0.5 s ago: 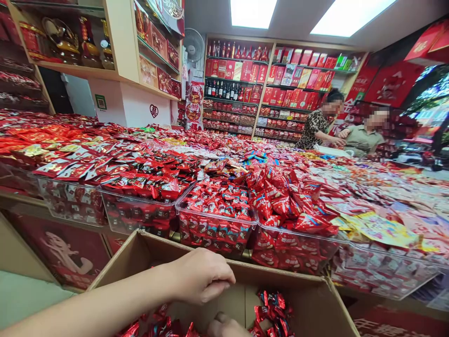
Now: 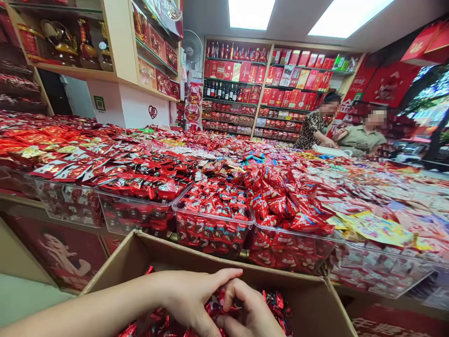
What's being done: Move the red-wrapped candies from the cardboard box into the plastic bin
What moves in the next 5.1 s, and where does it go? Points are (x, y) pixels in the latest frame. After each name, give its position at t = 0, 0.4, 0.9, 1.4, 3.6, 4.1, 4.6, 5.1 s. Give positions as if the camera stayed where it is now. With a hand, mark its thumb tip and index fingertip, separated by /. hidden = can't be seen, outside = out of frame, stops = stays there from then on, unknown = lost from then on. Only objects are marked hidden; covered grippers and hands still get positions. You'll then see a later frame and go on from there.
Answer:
red-wrapped candy: (220, 300) (225, 286) (232, 278) (238, 263) hidden hidden hidden hidden
left hand: outside/(239, 270) (219, 313)/(246, 269) (218, 280)/(237, 268) (229, 257)/(228, 255) (230, 190)/(234, 196) (253, 281)/(245, 262) (249, 282)/(248, 260) (245, 279)/(254, 263)
right hand: (227, 323)/(230, 315) (229, 301)/(241, 301) (232, 286)/(240, 279) (244, 274)/(248, 261) (228, 293)/(230, 305) (240, 295)/(243, 282) (251, 292)/(247, 284) (248, 295)/(240, 286)

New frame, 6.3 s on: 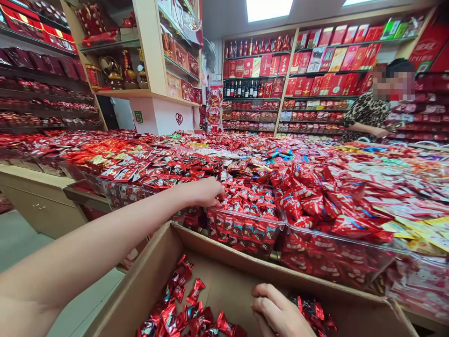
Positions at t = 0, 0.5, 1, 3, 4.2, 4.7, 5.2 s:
red-wrapped candy: hidden hidden hidden (256, 334) (257, 291) (254, 293) (244, 232)
left hand: (217, 203)/(220, 205) outside (244, 299)/(254, 296) (247, 207)/(246, 209) (244, 287)/(246, 293) (259, 309)/(253, 289) (246, 234)/(245, 237)

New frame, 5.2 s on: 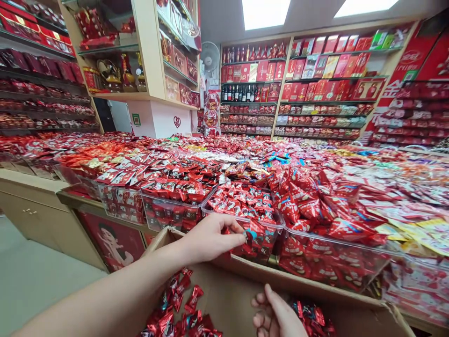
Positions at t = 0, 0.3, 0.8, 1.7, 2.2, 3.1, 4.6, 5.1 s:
red-wrapped candy: (243, 237) (242, 194) hidden hidden hidden hidden hidden hidden
red-wrapped candy: hidden hidden hidden (260, 285) (264, 285) (245, 244) hidden hidden
left hand: (246, 238)/(244, 242) (250, 204)/(246, 209) (264, 212)/(254, 213) (263, 274)/(262, 284) (263, 298)/(270, 277) (245, 233)/(250, 231) (251, 328)/(255, 327) (253, 332)/(258, 290)
right hand: (264, 283)/(259, 297) (254, 289)/(255, 306) (251, 293)/(256, 310) (256, 298)/(249, 307) (266, 296)/(266, 282) unknown

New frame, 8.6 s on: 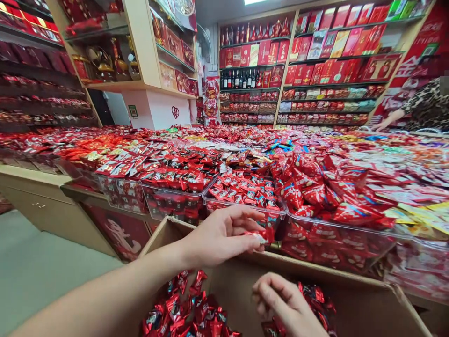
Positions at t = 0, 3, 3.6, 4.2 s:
left hand: (264, 243)/(266, 222) (252, 291)/(261, 284) (260, 267)/(265, 271) (268, 273)/(272, 257)
right hand: (260, 286)/(257, 300) outside/(240, 326) (262, 287)/(267, 269) (275, 283)/(277, 262)

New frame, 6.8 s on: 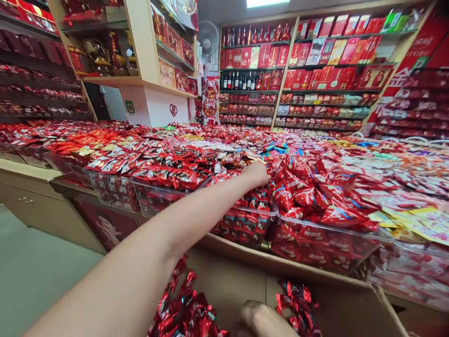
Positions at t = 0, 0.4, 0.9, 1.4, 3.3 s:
red-wrapped candy: hidden hidden (233, 296) (240, 267) hidden
left hand: (272, 176)/(264, 175) (242, 233)/(243, 230) (234, 254)/(243, 250) (235, 269)/(244, 264) (236, 234)/(247, 236)
right hand: (245, 326)/(245, 330) outside (234, 307)/(233, 308) (240, 274)/(243, 265) outside

